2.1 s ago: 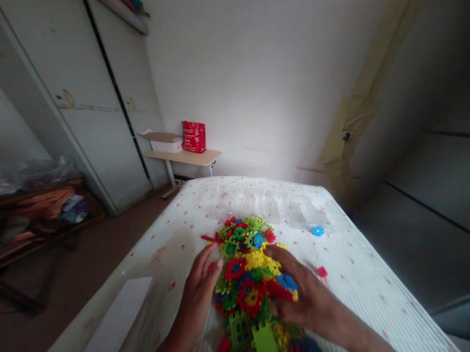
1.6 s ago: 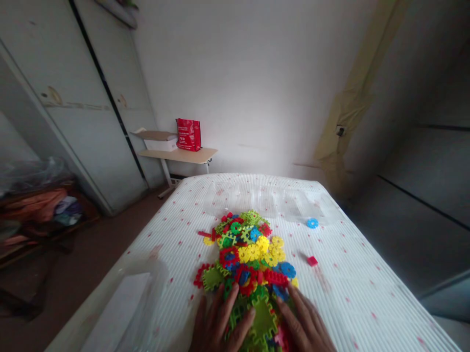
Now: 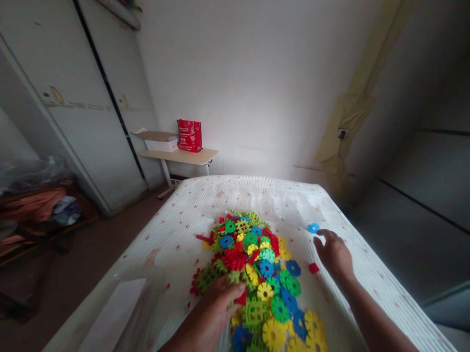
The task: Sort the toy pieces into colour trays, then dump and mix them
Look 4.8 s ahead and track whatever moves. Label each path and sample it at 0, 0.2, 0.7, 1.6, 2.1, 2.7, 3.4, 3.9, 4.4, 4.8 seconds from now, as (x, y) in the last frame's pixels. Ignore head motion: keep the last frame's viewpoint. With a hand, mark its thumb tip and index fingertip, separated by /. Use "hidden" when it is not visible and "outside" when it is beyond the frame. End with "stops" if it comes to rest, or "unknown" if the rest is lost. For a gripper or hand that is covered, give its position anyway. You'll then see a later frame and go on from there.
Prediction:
left hand: (239, 281)/(241, 276) (237, 286)/(238, 283) (227, 250)/(219, 266) (241, 227)/(244, 235) (246, 226)/(255, 230) (238, 233)/(242, 240) (234, 225)/(231, 218) (240, 217)/(239, 216) (248, 226)/(247, 238) (227, 235)/(226, 241)
right hand: (316, 237)/(314, 234) (318, 237)/(315, 236) (314, 237)/(313, 234) (258, 236)/(255, 231) (257, 241)/(256, 234) (249, 266)/(237, 255) (253, 231)/(256, 228) (250, 230)/(251, 230) (267, 259)/(272, 261) (255, 231)/(246, 224)

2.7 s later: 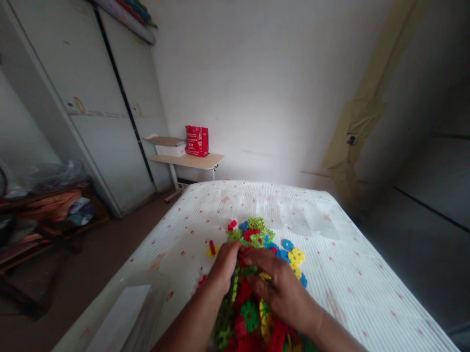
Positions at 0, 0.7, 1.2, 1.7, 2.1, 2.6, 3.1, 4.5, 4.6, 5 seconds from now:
pile of colourful toy pieces: (257, 293) (257, 286) (259, 282) (258, 286) (255, 288) (250, 289) (250, 287) (278, 302) (283, 304) (282, 312)
left hand: (244, 242)/(248, 249) (240, 232)/(237, 224) (246, 224)/(245, 222) (254, 234)/(253, 247) (232, 243)/(232, 249) (226, 248)/(222, 238) (232, 250)/(232, 238) (256, 309)/(265, 264) (262, 305)/(274, 263) outside/(267, 311)
right hand: (255, 278)/(243, 266) (259, 239)/(262, 236) (256, 238)/(257, 238) (274, 271)/(279, 273) (261, 240)/(252, 232) (243, 233)/(235, 221) (243, 230)/(237, 220) (264, 261)/(259, 258) (279, 262)/(272, 254) outside/(325, 312)

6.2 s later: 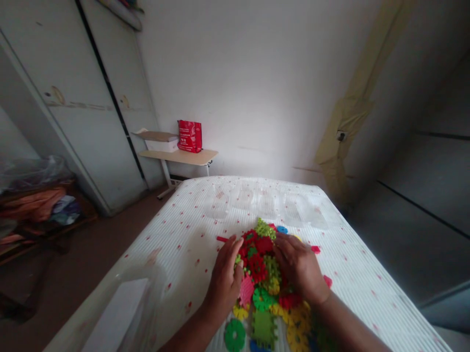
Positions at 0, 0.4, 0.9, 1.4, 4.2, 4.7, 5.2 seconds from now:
pile of colourful toy pieces: (266, 286) (273, 285) (265, 276) (258, 263) (256, 279) stops
left hand: (236, 262)/(242, 242) (226, 244)/(221, 231) (236, 251)/(237, 242) (242, 227)/(245, 228) unknown
right hand: (278, 250)/(272, 245) (331, 264)/(328, 253) (287, 250)/(281, 238) (287, 233)/(282, 228) (291, 233)/(285, 237) stops

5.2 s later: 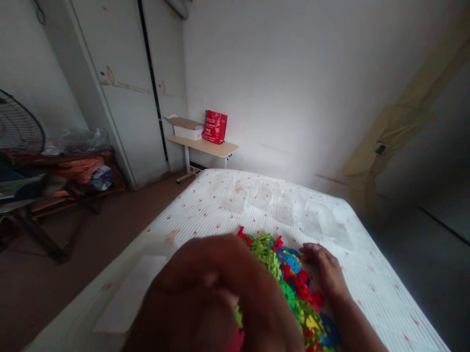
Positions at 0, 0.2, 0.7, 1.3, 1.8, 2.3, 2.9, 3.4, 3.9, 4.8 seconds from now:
light green lattice piece: hidden hidden hidden hidden hidden hidden (305, 285) (278, 282) (355, 235) (348, 232)
left hand: (235, 258)/(261, 261) (280, 280)/(283, 243) (250, 282)/(259, 274) (249, 259)/(258, 257) (244, 245)/(247, 243) (245, 247)/(246, 250) (259, 262)/(257, 256) unknown
right hand: (314, 248)/(304, 249) (304, 264)/(295, 255) (313, 266)/(306, 266) (313, 265)/(309, 267) (313, 265)/(309, 267) (337, 321)/(322, 305) (320, 298)/(313, 304) (289, 285)/(288, 283) (364, 241)/(360, 243) (270, 204)/(265, 201)

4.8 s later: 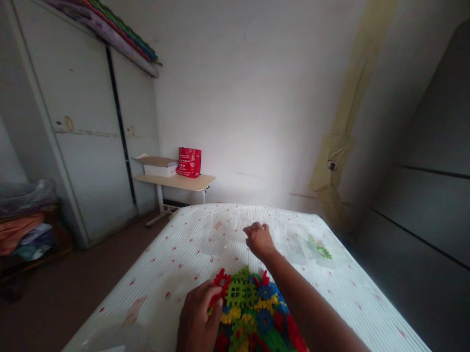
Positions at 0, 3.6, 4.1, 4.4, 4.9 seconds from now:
light green window piece: (241, 292) (241, 292) (241, 292) (232, 306) (229, 297)
left hand: (218, 299)/(220, 290) (229, 319)/(240, 298) (222, 304)/(228, 291) (220, 300)/(224, 292) (220, 297)/(220, 291)

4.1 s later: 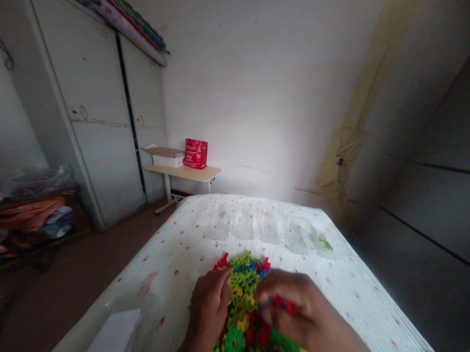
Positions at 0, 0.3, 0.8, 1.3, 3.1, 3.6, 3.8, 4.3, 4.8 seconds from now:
light green triangular piece: hidden hidden hidden hidden hidden (239, 278) (223, 273) (214, 269) (218, 267)
left hand: (225, 282)/(231, 272) (223, 279)/(227, 273) (223, 276)/(224, 271) (235, 285)/(235, 280) (242, 316)/(246, 298) (234, 288)/(235, 273) (221, 271)/(222, 262) (213, 268)/(216, 264) (219, 269)/(216, 262)
right hand: (273, 344)/(250, 338) (258, 287)/(245, 282) (260, 270)/(257, 276) (252, 283)/(246, 278) unknown

